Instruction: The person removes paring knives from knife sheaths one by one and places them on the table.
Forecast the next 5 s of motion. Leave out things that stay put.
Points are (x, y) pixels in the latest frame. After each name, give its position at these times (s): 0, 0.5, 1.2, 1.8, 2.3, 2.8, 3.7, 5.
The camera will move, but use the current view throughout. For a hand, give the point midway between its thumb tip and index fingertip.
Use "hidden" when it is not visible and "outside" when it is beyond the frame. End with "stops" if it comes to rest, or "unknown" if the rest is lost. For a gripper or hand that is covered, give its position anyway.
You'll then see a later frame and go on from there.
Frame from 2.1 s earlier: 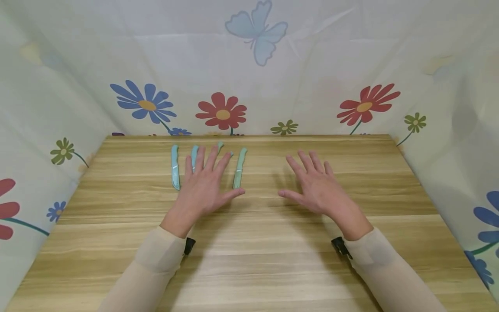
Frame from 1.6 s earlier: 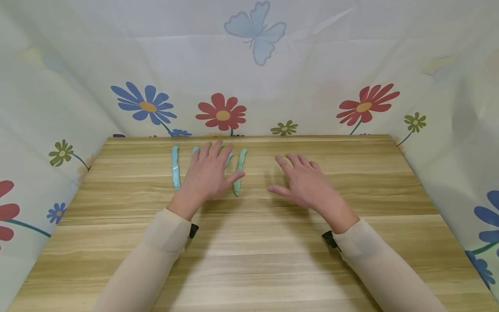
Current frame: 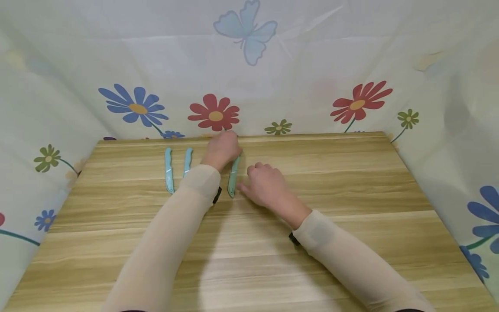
green-handled paring knife: (234, 171) (235, 171) (236, 170) (237, 166) (242, 162) (244, 158) (251, 160) (255, 174)
green knife sheath: (232, 185) (234, 184) (236, 184) (240, 179) (247, 174) (255, 170) (266, 164) (272, 173)
left hand: (232, 149) (231, 149) (229, 149) (228, 148) (232, 143) (229, 139) (223, 149) (223, 168)
right hand: (240, 182) (235, 188) (235, 192) (241, 188) (248, 187) (256, 179) (267, 167) (275, 175)

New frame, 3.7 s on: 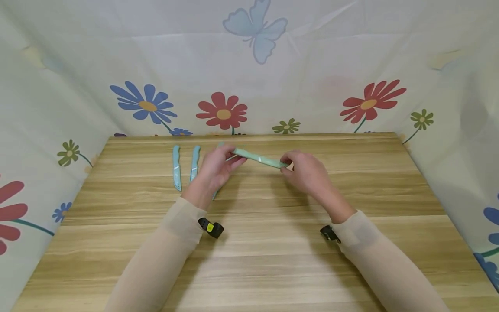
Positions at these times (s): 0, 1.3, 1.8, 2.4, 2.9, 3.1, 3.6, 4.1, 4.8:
green-handled paring knife: (258, 159) (262, 173) stops
green knife sheath: (273, 163) (279, 173) stops
left hand: (231, 147) (230, 166) (231, 167) (233, 164) (232, 157) (236, 155) (254, 169) (255, 172) (254, 174)
right hand: (275, 166) (282, 174) stops

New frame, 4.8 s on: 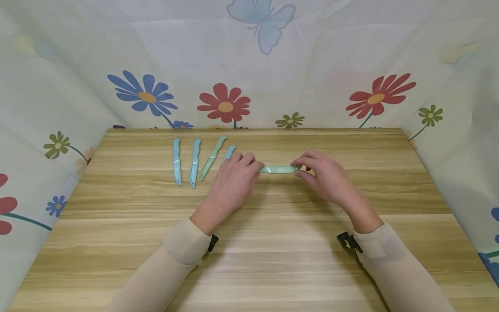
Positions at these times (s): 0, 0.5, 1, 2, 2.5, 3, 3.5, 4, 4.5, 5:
right hand: (287, 171) (286, 170) (271, 168) (270, 172) stops

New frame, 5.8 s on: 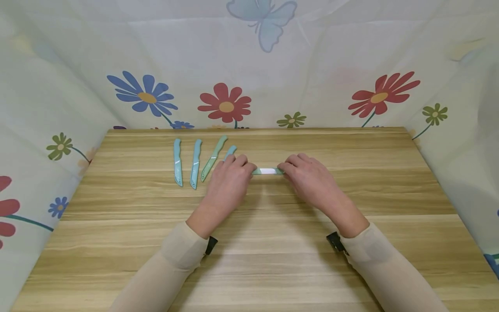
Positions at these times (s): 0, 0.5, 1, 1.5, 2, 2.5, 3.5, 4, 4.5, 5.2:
green-handled paring knife: (260, 171) (260, 171) (259, 171) (258, 171) (255, 171) (253, 169) (258, 170) (273, 173) (292, 179) (306, 186)
green knife sheath: (285, 171) (285, 171) (285, 171) (286, 171) (287, 170) (289, 169) (307, 168) (318, 171) (324, 178) (325, 190)
left hand: (248, 172) (246, 172) (246, 172) (245, 171) (243, 171) (240, 169) (245, 171) (259, 176) (276, 184) (293, 192)
right hand: (276, 172) (276, 172) (276, 172) (277, 172) (278, 171) (281, 170) (299, 169) (310, 172) (316, 177) (319, 190)

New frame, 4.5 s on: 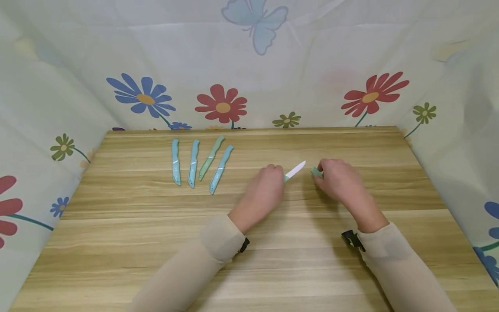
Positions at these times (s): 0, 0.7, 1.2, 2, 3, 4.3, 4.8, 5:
green-handled paring knife: (287, 177) (301, 184) (303, 185) (306, 189) stops
green knife sheath: (319, 175) (320, 187) (320, 191) (319, 191) (318, 192) hidden (319, 192) (319, 192)
left hand: (272, 182) (289, 190) (291, 187) (299, 189) (296, 184) (244, 161) (228, 151) (225, 149)
right hand: (310, 175) (314, 187) (312, 188) (309, 186) (309, 180) (278, 178) (262, 178) (260, 180)

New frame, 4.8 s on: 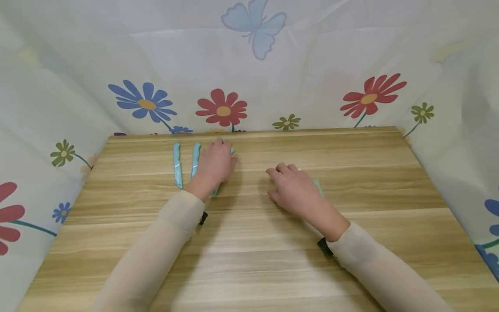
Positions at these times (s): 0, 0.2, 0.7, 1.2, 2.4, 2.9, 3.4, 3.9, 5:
blue paring knife in sheath: (223, 172) (223, 172) (223, 172) (223, 174) (235, 175) (238, 175) (240, 169) (247, 163) (259, 164)
left hand: (229, 153) (226, 152) (225, 153) (225, 152) (224, 154) (224, 155) (224, 151) (226, 141) (229, 158)
right hand: (263, 180) (261, 182) (260, 183) (258, 184) (242, 194) (244, 194) (250, 187) (258, 181) (276, 168)

